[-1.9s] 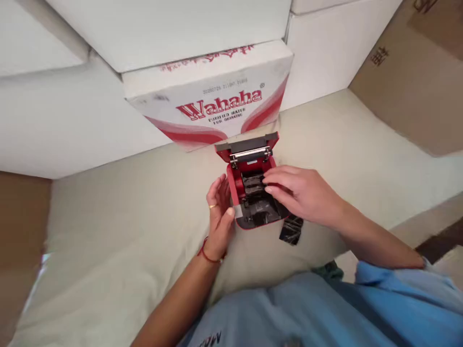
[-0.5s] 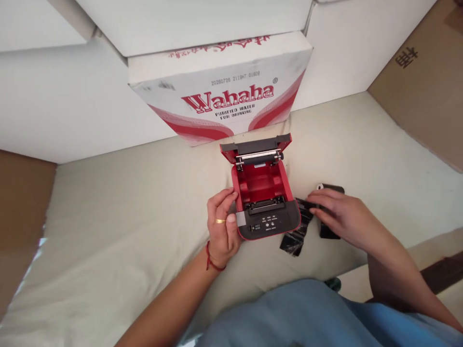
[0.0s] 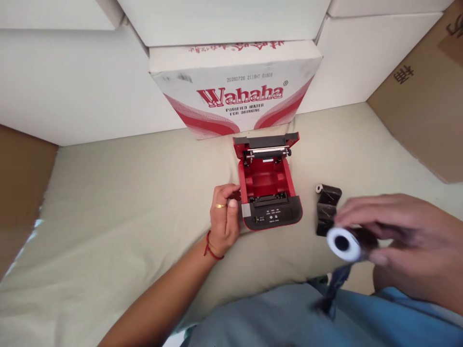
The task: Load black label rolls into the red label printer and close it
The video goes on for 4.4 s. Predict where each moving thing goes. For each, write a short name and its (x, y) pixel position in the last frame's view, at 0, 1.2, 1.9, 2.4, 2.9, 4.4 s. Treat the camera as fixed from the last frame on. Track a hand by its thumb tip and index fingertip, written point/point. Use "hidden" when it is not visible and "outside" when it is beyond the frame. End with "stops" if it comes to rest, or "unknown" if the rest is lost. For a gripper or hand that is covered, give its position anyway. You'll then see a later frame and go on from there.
black label roll: (351, 246) (266, 190) hidden hidden hidden (258, 189)
left hand: (232, 202)/(240, 187) (265, 237)/(275, 222) (261, 226)/(271, 223) (237, 210)/(244, 191) (235, 211)/(252, 194) (247, 208)/(239, 163)
right hand: (338, 245)/(318, 231) (308, 131)/(298, 120) (280, 225)/(274, 197) (287, 230)/(276, 214) (289, 232)/(280, 219) (253, 175)/(256, 183)

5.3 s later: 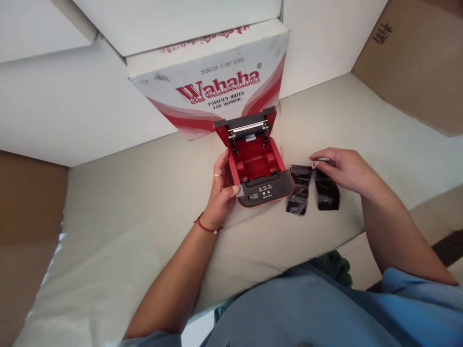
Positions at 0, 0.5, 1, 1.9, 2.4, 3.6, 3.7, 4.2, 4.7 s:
black label roll: (326, 181) (326, 183) (296, 193) (249, 173) (254, 172) hidden hidden hidden hidden
left hand: (240, 190)/(228, 152) (240, 190)/(229, 152) (239, 189)/(229, 152) (241, 190)/(229, 151) (256, 210)/(258, 193) (255, 211)/(250, 188) (245, 204)/(236, 175) (242, 191)/(220, 157) (242, 189)/(215, 149)
right hand: (313, 165)/(306, 163) (331, 168)/(332, 167) (305, 185)/(300, 173) (264, 190)/(256, 189) (273, 209)/(261, 201) (265, 190)/(266, 173) (265, 191)/(266, 174) (271, 192)/(265, 182) (275, 202)/(266, 200)

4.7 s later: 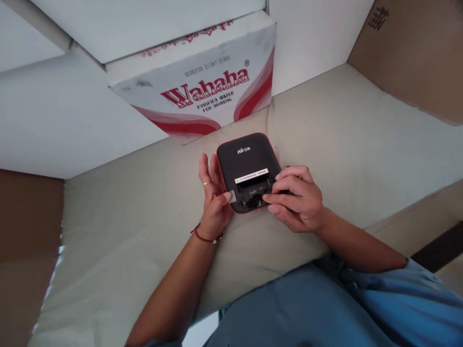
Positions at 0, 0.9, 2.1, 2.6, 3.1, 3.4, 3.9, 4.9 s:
black label roll: hidden (249, 181) (334, 168) stops
black label roll: (284, 216) (284, 216) (292, 188) (272, 200) (248, 169) (246, 175) (249, 178) hidden
left hand: (235, 195)/(205, 154) (231, 195)/(217, 157) (230, 195)/(219, 157) (231, 193)/(219, 157) (231, 195)/(219, 156) (233, 204)/(224, 175) (258, 208)/(264, 201) (234, 195)/(218, 170)
right hand: (269, 207)/(260, 205) (248, 155)/(248, 158) (301, 177)/(296, 168) (283, 190)/(270, 174) (259, 160)/(250, 152) (256, 157)/(250, 153) (248, 119)/(241, 111) (256, 194)/(251, 167)

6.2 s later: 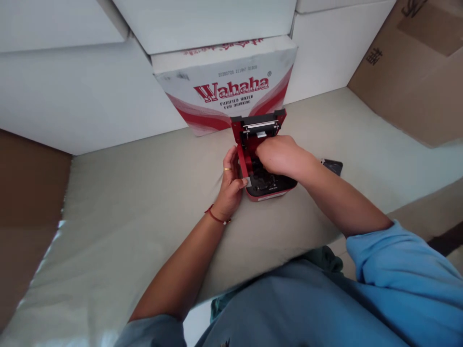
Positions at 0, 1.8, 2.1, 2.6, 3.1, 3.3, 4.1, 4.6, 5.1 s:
black label roll: (333, 169) hidden (264, 164) (259, 164) (261, 169) (263, 168) hidden hidden hidden
black label roll: (261, 171) (299, 210) stops
left hand: (249, 184)/(234, 147) (248, 183)/(236, 148) (247, 184)/(237, 148) (248, 183)/(238, 147) (248, 188)/(244, 167) (265, 198)/(274, 190) (264, 199)/(273, 190) (245, 179)/(238, 158) (247, 180)/(220, 143)

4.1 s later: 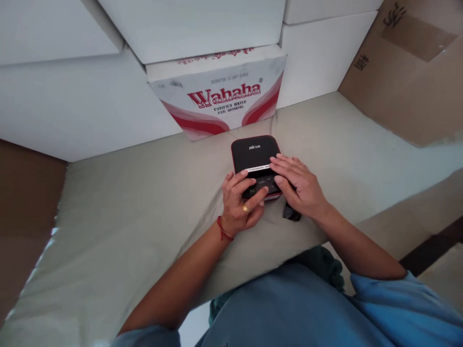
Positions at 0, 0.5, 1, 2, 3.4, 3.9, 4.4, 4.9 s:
black label roll: hidden hidden hidden (255, 169) (327, 178) stops
black label roll: (292, 211) (292, 211) (292, 211) (292, 211) (320, 190) (257, 164) (255, 164) (256, 171)
left hand: (258, 201)/(266, 192) (239, 182)/(232, 161) (241, 183)/(215, 148) (231, 176)/(229, 182) (238, 176)/(232, 194) (240, 176)/(231, 194) (239, 175)/(231, 194) (241, 190)/(242, 182)
right hand: (276, 178)/(264, 169) (276, 174)/(264, 169) (273, 205)/(263, 195) (262, 160)/(258, 156) (326, 192)/(311, 182) (266, 160)/(257, 161) (262, 154)/(259, 159) (277, 190)/(267, 186)

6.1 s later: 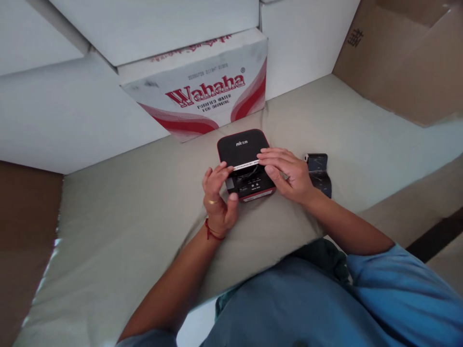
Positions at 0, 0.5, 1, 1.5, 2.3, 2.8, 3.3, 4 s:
black label roll: (318, 171) (318, 171) (318, 171) (318, 171) (318, 171) (317, 171) (292, 168) (246, 164)
black label roll: hidden hidden hidden (249, 168) (299, 174) (293, 194) stops
left hand: (235, 195)/(230, 175) (228, 182)/(228, 169) (230, 183)/(200, 148) (226, 181)/(212, 152) (227, 180)/(221, 156) (227, 183)/(221, 158) (226, 186)/(222, 159) (227, 184)/(223, 161)
right hand: (265, 167)/(254, 166) (262, 181)/(250, 169) (269, 195)/(259, 192) (249, 154)/(248, 160) (299, 166)/(295, 166) (316, 161)/(310, 154) unknown

